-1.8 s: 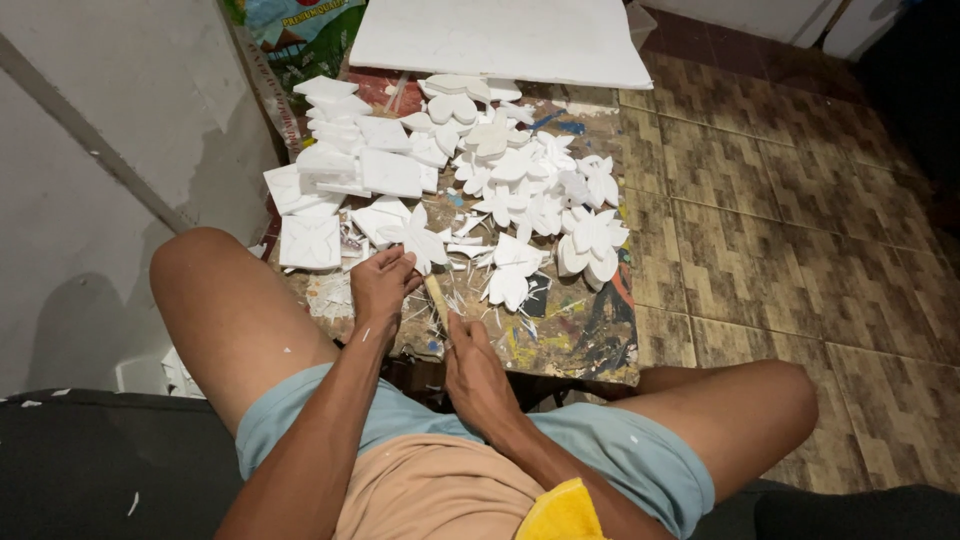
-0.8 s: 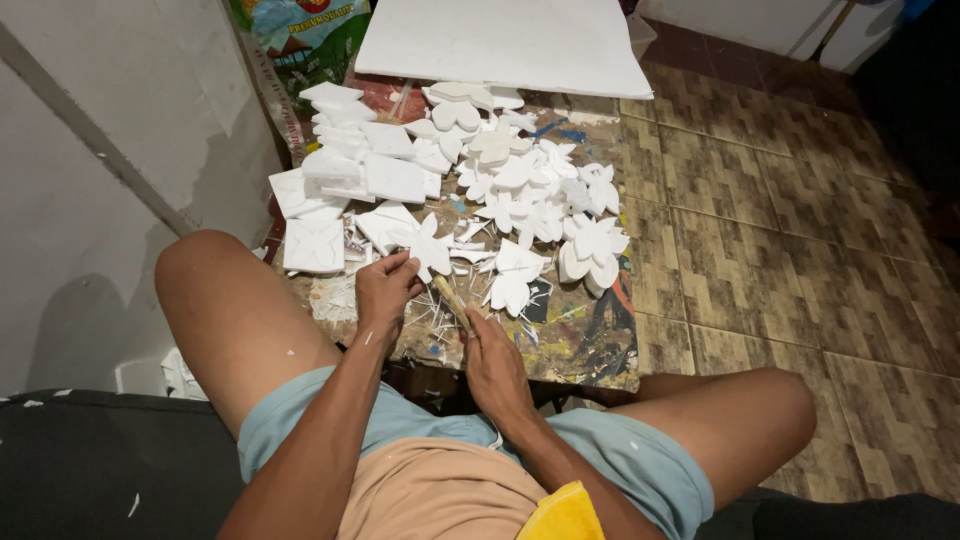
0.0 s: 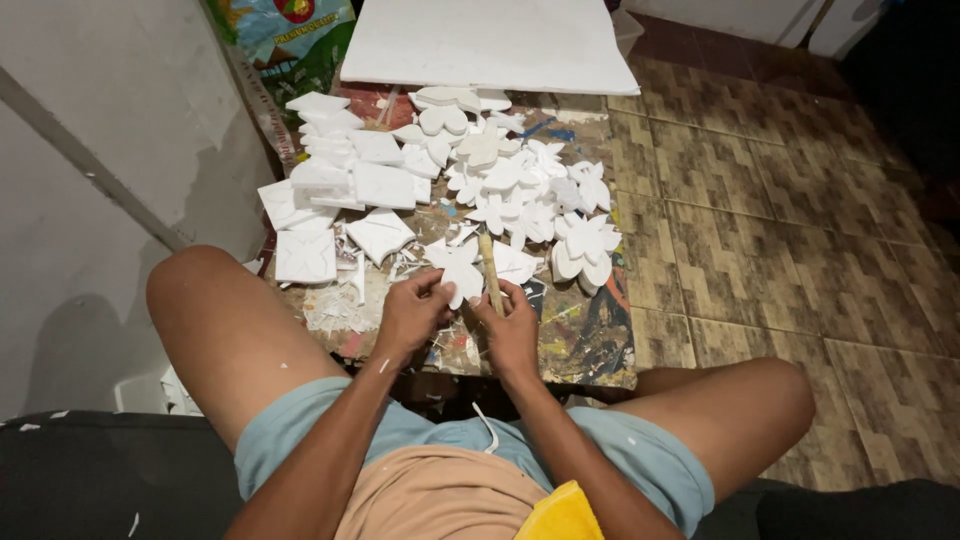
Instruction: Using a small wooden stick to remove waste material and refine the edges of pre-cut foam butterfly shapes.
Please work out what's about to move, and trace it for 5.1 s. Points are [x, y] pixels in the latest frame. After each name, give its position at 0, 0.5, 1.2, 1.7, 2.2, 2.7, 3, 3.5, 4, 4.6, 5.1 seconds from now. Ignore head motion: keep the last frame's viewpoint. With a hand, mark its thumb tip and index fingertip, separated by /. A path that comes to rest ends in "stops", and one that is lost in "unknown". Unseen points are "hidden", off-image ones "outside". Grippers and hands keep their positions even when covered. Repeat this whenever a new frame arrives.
small wooden stick: [490, 272] [497, 277] [522, 270] [513, 268] [483, 293] [473, 291] [474, 291] [467, 289] [463, 291] [458, 288] [454, 289]
small white foam butterfly: [456, 270] [463, 273] [472, 313] [457, 293] [423, 276] [423, 265] stops
left hand: [449, 288]/[441, 276] [449, 281]/[450, 279] [457, 305]/[446, 261] [454, 291]/[447, 273] [420, 269]/[410, 247] [418, 277]/[408, 253] stops
right hand: [475, 299]/[491, 286] [478, 303]/[496, 291] [503, 286]/[514, 284] [488, 291]/[501, 294] [496, 323]/[493, 309] [481, 328]/[481, 298] [483, 326]/[481, 297] [479, 322]/[476, 295] [475, 325]/[473, 295] [471, 329]/[470, 295] [464, 325]/[463, 295]

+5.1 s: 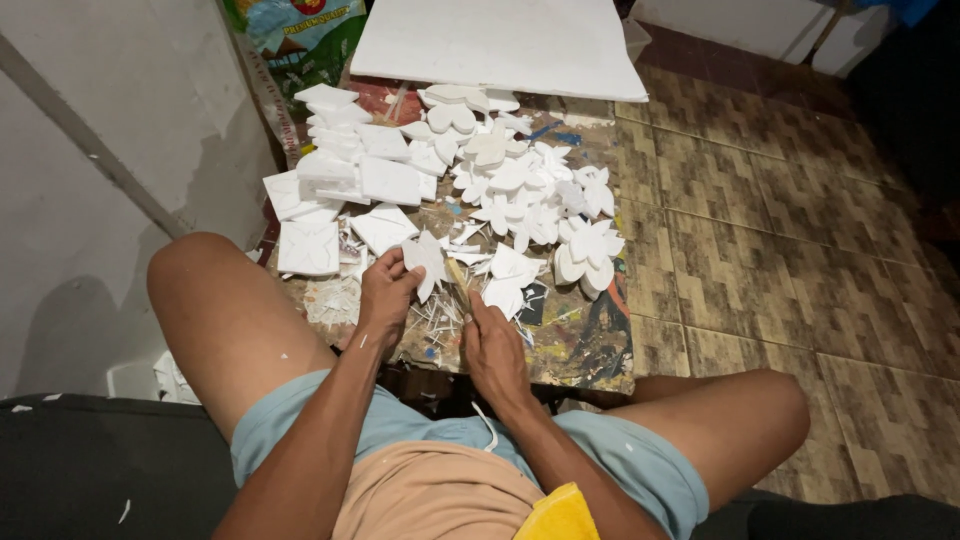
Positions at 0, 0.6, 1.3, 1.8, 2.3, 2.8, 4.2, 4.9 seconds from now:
small wooden stick: [459, 287] [455, 289] [463, 288] [448, 283] [444, 282] [444, 282] [444, 293] [500, 278]
small white foam butterfly: [425, 261] [422, 261] [420, 261] [416, 262] [416, 262] [414, 262] [417, 260] [453, 270]
left hand: [420, 271]/[414, 252] [418, 271]/[411, 250] [415, 269]/[405, 253] [418, 270]/[404, 256] [419, 270]/[405, 256] [418, 270]/[405, 255] [417, 269]/[404, 255] [450, 285]/[437, 278]
right hand: [468, 323]/[468, 293] [463, 331]/[464, 292] [471, 329]/[470, 297] [464, 323]/[458, 283] [455, 321]/[455, 284] [454, 324]/[457, 284] [450, 335]/[453, 298] [479, 303]/[490, 300]

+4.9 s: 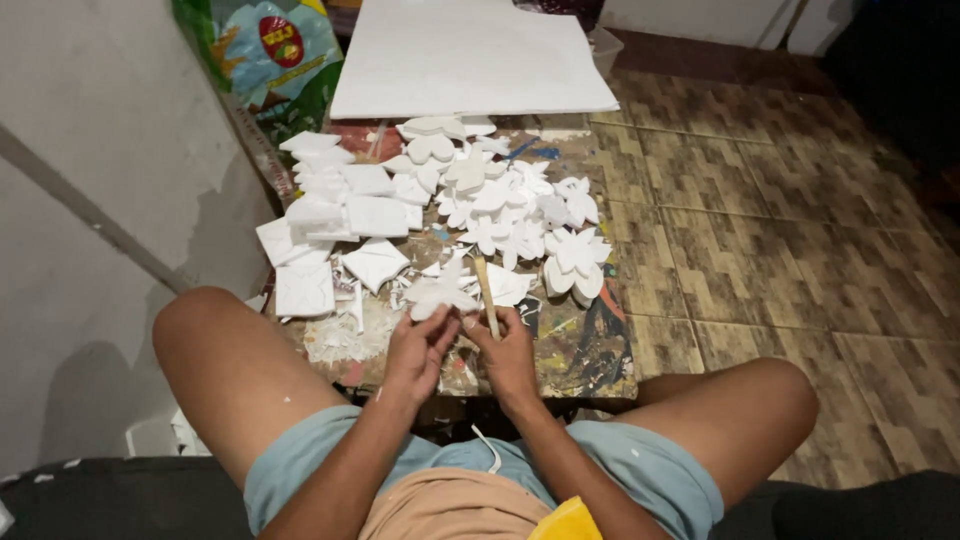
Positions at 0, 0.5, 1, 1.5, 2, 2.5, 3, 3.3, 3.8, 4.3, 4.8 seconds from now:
small wooden stick: [486, 295] [517, 281] [508, 289] [510, 288] [510, 290] [554, 285] [509, 299] [498, 294] [519, 256] [560, 275] [515, 296]
small white foam butterfly: [441, 294] [474, 314] [472, 326] [474, 326] [473, 328] [449, 299] [443, 295] [453, 299] [477, 289] [529, 217] [529, 217]
left hand: [440, 308]/[429, 303] [476, 323]/[454, 308] [454, 315]/[452, 315] [410, 297]/[419, 304] [431, 314]/[426, 301] [433, 323]/[429, 314] [434, 318]/[430, 314] [443, 325]/[438, 319] [400, 308]/[408, 313] [362, 295]/[356, 283] [389, 313]/[342, 290]
right hand: [468, 323]/[480, 318] [498, 307]/[512, 302] [492, 316]/[505, 308] [494, 318]/[505, 308] [497, 316]/[509, 308] [529, 302]/[533, 317] [485, 322]/[490, 309] [468, 326]/[481, 306] [502, 291]/[505, 279] [536, 300]/[538, 299] [488, 321]/[523, 307]

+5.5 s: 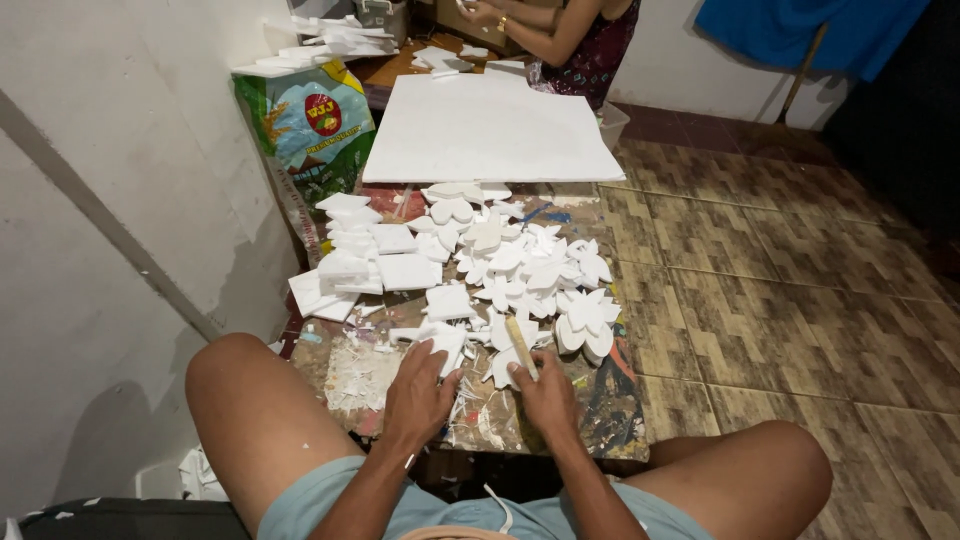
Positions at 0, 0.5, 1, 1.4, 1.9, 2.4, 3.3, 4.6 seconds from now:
small wooden stick: [521, 348] [529, 344] [529, 341] [533, 341] [538, 341] [553, 276] [475, 179] [572, 205]
large off-white foam butterfly: [454, 192] [454, 192] [454, 192] [454, 192] [454, 192] [454, 192] [469, 189] [522, 210]
left hand: [455, 374]/[442, 357] [447, 368]/[443, 361] [447, 367]/[443, 362] [446, 367]/[440, 352] [419, 302]/[422, 273] [414, 299]/[423, 280] [426, 199]/[413, 210] [431, 229]/[411, 213]
right hand: [517, 366]/[531, 360] [520, 364]/[524, 359] [519, 369]/[518, 347] [520, 353]/[521, 367] [522, 352]/[520, 381] [532, 282]/[526, 297] [484, 198]/[481, 195] [550, 234]/[553, 225]

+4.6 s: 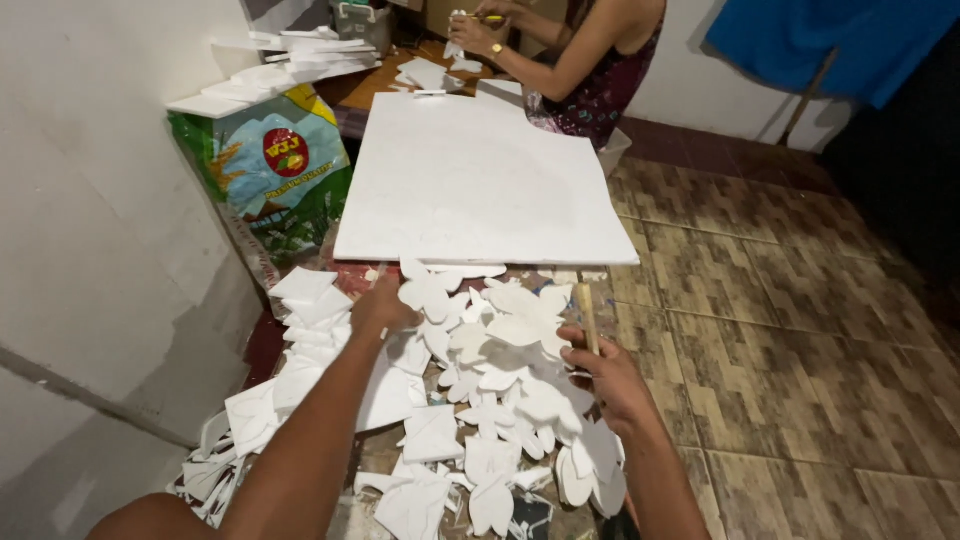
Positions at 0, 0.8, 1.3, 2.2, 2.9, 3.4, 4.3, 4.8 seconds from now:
small wooden stick: [588, 318] [594, 339] [576, 440] [469, 503] [476, 453] [530, 461] [567, 462] [593, 468]
white foam square with traced outline: [413, 504] [413, 504] [413, 504] [413, 504] [440, 491] [495, 501] [516, 483] [537, 480]
small white foam square: [430, 434] [430, 434] [430, 434] [430, 434] [430, 434] [430, 434] [439, 442] [404, 393]
large white foam butterfly stack: [429, 291] [414, 273] [433, 424] [327, 448] [340, 458] [384, 480] [406, 496] [406, 496]
large off-white foam butterfly: [528, 318] [531, 322] [488, 408] [323, 434] [332, 444] [379, 466] [403, 490] [403, 490]
left hand: [419, 320]/[396, 295] [400, 301]/[388, 288] [425, 491]/[416, 447] [296, 510]/[301, 495] [304, 512]/[317, 510] [360, 531]/[340, 512] [419, 462]/[416, 423] [454, 440]/[449, 405]
right hand: [561, 355]/[564, 337] [562, 372]/[566, 351] [531, 483]/[525, 453] outside/[453, 504] [461, 488]/[462, 480] [516, 493]/[522, 497] [539, 485]/[545, 491] [559, 488]/[560, 494]

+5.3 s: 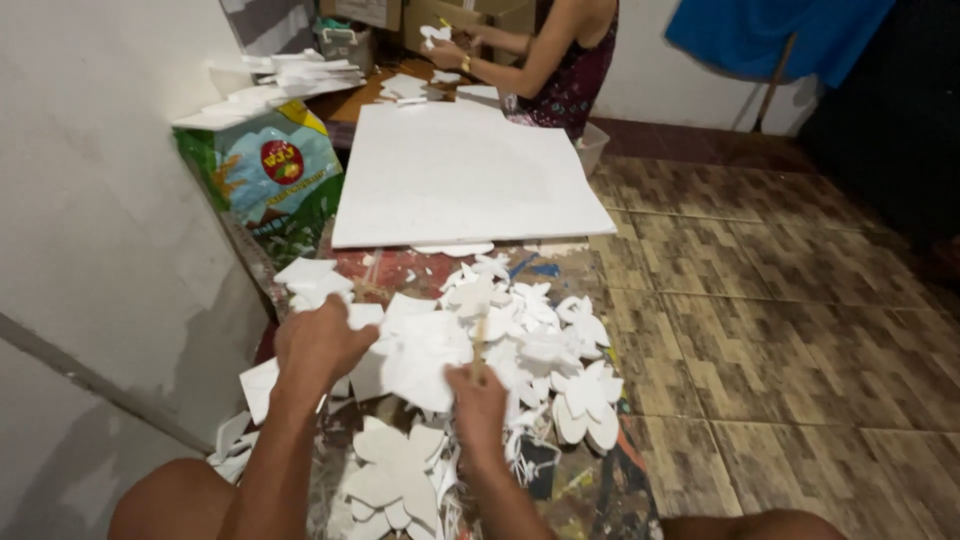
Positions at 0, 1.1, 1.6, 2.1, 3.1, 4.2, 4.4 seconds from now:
small wooden stick: [478, 348] [530, 348] [534, 362] [545, 364] [550, 367] [516, 402] [514, 403]
white foam square with traced outline: [427, 364] [364, 379] [364, 379] hidden hidden hidden hidden
bunch of white foam flower shapes: [462, 313] [462, 313] [485, 312] [462, 294] [408, 284] stops
left hand: [370, 334]/[336, 325] [454, 317]/[464, 307] [489, 306]/[448, 314] [448, 295]/[439, 295] [476, 309]/[496, 278] [414, 338]/[394, 314] [421, 339]/[405, 324]
right hand: [451, 372]/[451, 379] [511, 367]/[508, 362] [515, 378]/[513, 373] [526, 379]/[522, 373] [531, 383]/[526, 379] [504, 430]/[504, 410] [503, 428]/[498, 415]

